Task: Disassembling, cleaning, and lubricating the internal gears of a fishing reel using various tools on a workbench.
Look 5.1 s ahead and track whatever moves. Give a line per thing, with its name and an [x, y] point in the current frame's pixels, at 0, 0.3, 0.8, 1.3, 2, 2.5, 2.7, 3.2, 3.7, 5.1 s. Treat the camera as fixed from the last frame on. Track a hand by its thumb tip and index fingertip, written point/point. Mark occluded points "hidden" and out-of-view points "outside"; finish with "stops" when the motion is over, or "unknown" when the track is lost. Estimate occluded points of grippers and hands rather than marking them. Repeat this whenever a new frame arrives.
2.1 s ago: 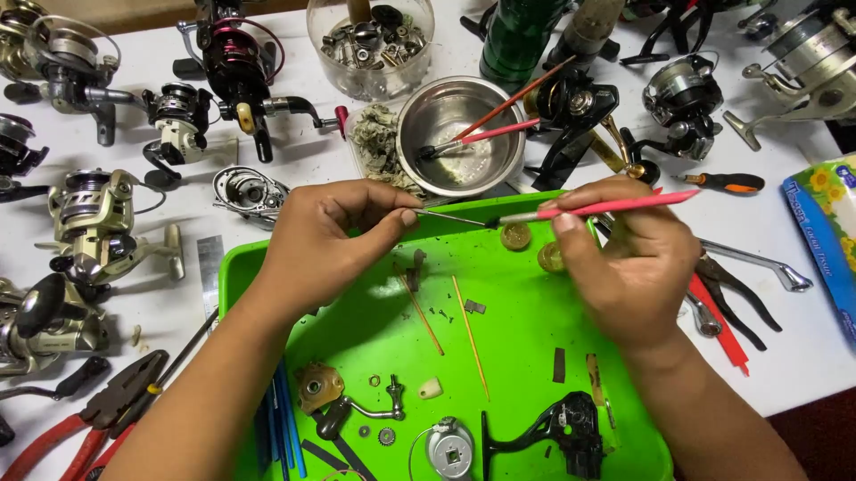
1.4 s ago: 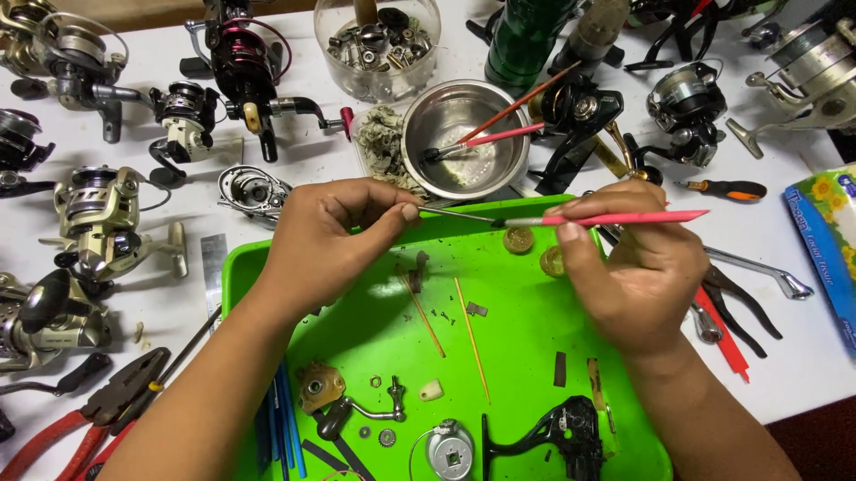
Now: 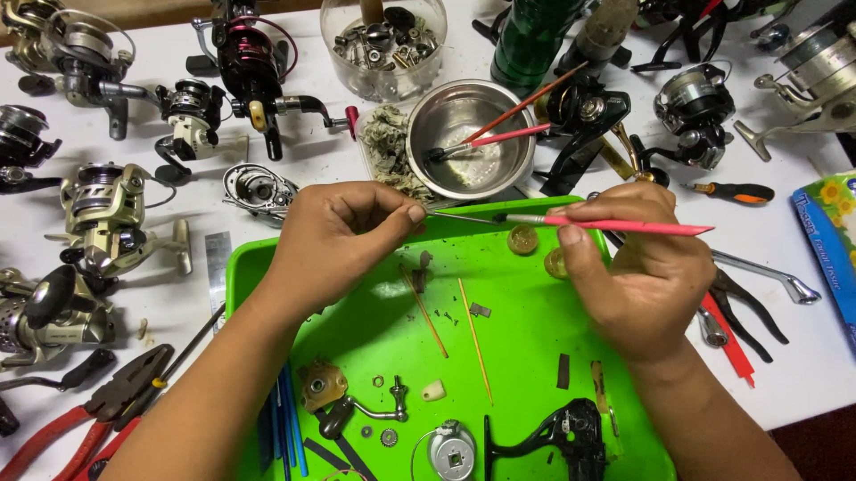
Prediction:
pink-handled paintbrush: [603, 224] [608, 218] [607, 217] [610, 206] [599, 198] [583, 194] [586, 197] [629, 193] [599, 271] [730, 291]
left hand: [419, 211]/[417, 225] [419, 212]/[422, 220] [419, 217]/[424, 216] [418, 217]/[425, 218] [420, 217]/[429, 213] [420, 219]/[429, 214] [423, 220]/[432, 214] [420, 217]/[427, 217] [418, 209]/[423, 214] [404, 192]/[410, 205]
right hand: [567, 225]/[574, 213] [574, 220]/[585, 210] [575, 221]/[582, 212] [583, 211]/[587, 201] [584, 209]/[582, 188] [581, 200]/[566, 179] [582, 205]/[573, 177] [614, 201]/[612, 183] [561, 260]/[563, 257] [665, 247]/[657, 256]

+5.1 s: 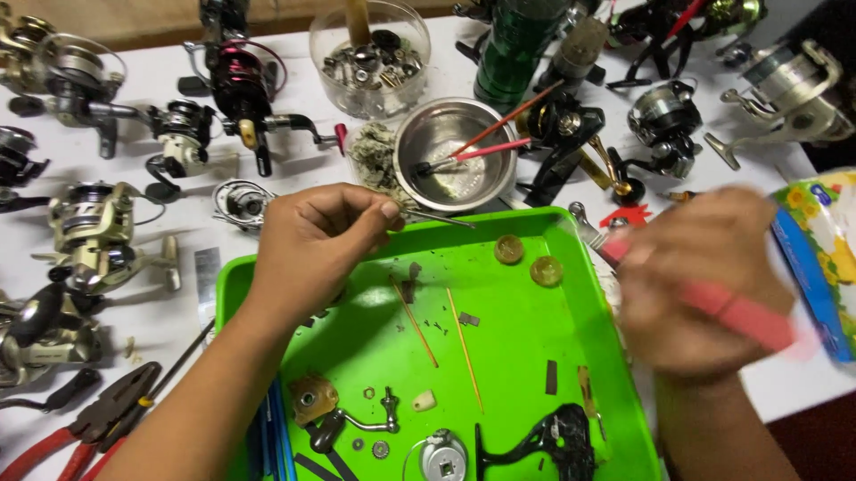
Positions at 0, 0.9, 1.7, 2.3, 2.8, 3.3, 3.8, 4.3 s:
pink-handled paintbrush: [695, 291] [561, 327] [554, 331] stops
thin steel reel shaft: [424, 216] [418, 204] [215, 243] [78, 346] [104, 330] [287, 210] [369, 239] [386, 257]
open silver reel body with gears: hidden [326, 287] [326, 287] [321, 285] [331, 284] [484, 247] [505, 240] [499, 240]
left hand: [390, 206]/[397, 218] [387, 196]/[388, 206] [143, 251]/[165, 254] outside/[14, 379] [24, 364]/[53, 356] [222, 215]/[249, 229] [326, 242]/[332, 246] [347, 254]/[352, 260]
right hand: [637, 252]/[630, 261] [559, 330]/[557, 328] [393, 300]/[387, 282] [279, 263]/[294, 228] [291, 254]/[292, 236] [448, 161]/[442, 157] [475, 148]/[463, 144] [474, 148]/[462, 145]

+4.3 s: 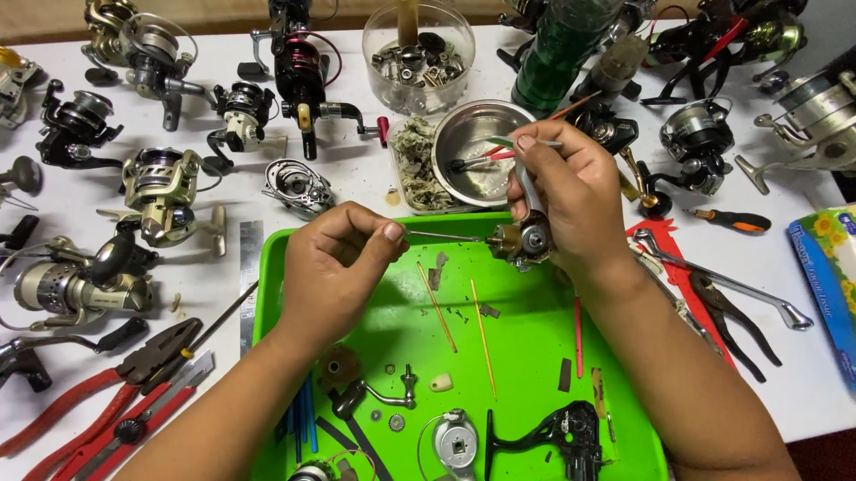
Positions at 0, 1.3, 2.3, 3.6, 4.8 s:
thin steel reel shaft: [431, 235] [443, 240] [460, 252] [462, 258] [462, 262]
open silver reel body with gears: [532, 234] [531, 239] [523, 247] [523, 252] [522, 254]
left hand: [396, 228]/[399, 235] [407, 234]/[410, 239] [433, 253]/[437, 244] [435, 262]/[440, 253] [437, 266]/[437, 266]
right hand: [522, 142]/[510, 139] [521, 143]/[509, 143] [507, 157]/[496, 153] [510, 168]/[501, 159] [501, 165]/[490, 159]

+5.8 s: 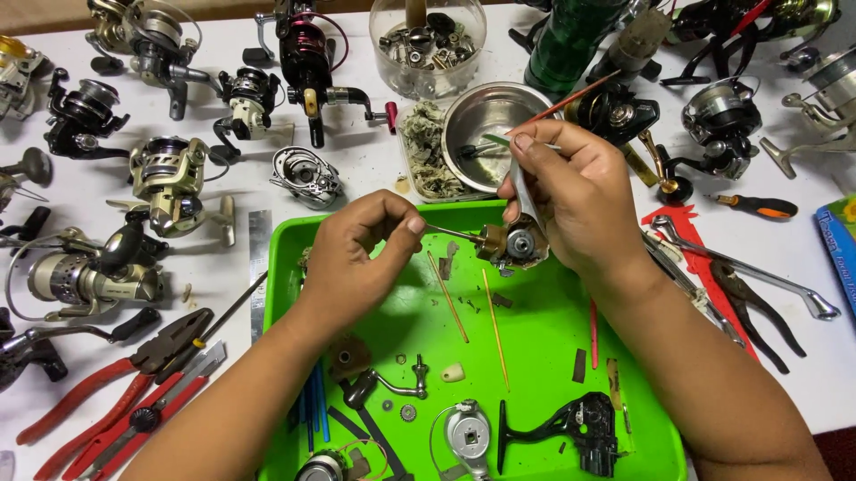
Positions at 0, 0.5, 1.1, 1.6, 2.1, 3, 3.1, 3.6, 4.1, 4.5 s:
thin steel reel shaft: [451, 232] [436, 223] [437, 223] [450, 237] [453, 247] [377, 206] [375, 202] [374, 200] [373, 195] [374, 180]
open silver reel body with gears: [520, 238] [527, 235] [529, 234] [523, 238] [513, 248] [442, 200] [440, 195] [438, 196] [438, 195] [437, 187]
left hand: [413, 221]/[418, 230] [395, 207]/[399, 225] [395, 207]/[398, 227] [418, 225]/[416, 239] [446, 257]/[437, 222] [422, 239]/[404, 196] [422, 235]/[402, 194] [420, 232]/[403, 189] [415, 227]/[401, 185] [407, 210]/[407, 172]
right hand: [518, 141]/[507, 138] [528, 132]/[516, 132] [531, 133]/[519, 132] [518, 140]/[508, 138] [509, 152]/[499, 148] [496, 181]/[517, 133] [489, 195]/[485, 188] [471, 226]/[465, 213] [465, 218]/[462, 205] [446, 225]/[458, 198]

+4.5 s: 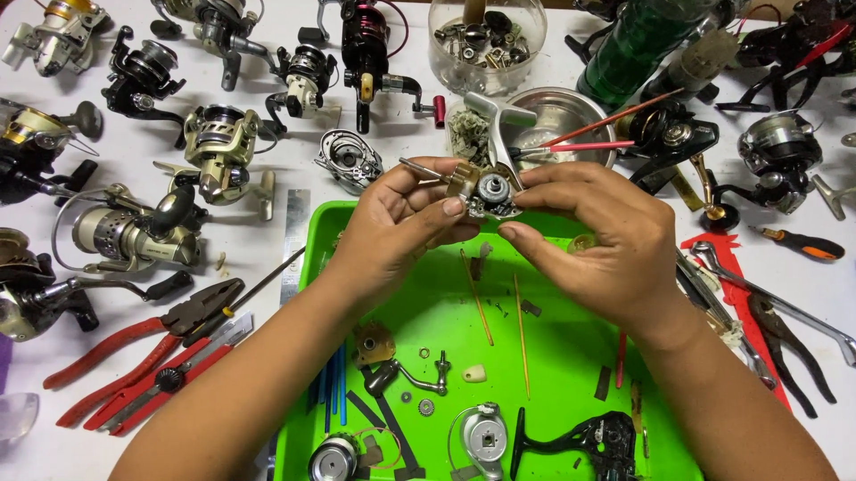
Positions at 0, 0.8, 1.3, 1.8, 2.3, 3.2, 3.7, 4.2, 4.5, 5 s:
left hand: [459, 206]/[460, 168] [462, 203]/[423, 110] [404, 163]/[419, 138] [407, 166]/[409, 174] [406, 167]/[411, 169] [409, 166]/[414, 166] [408, 163]/[412, 169] [407, 163]/[408, 175] [407, 165]/[406, 177] [410, 167]/[414, 168]
right hand: [501, 225]/[517, 199] [509, 217]/[521, 202] [525, 222]/[534, 211] [526, 223]/[539, 208] [527, 222]/[532, 208] [525, 211]/[535, 201] stops

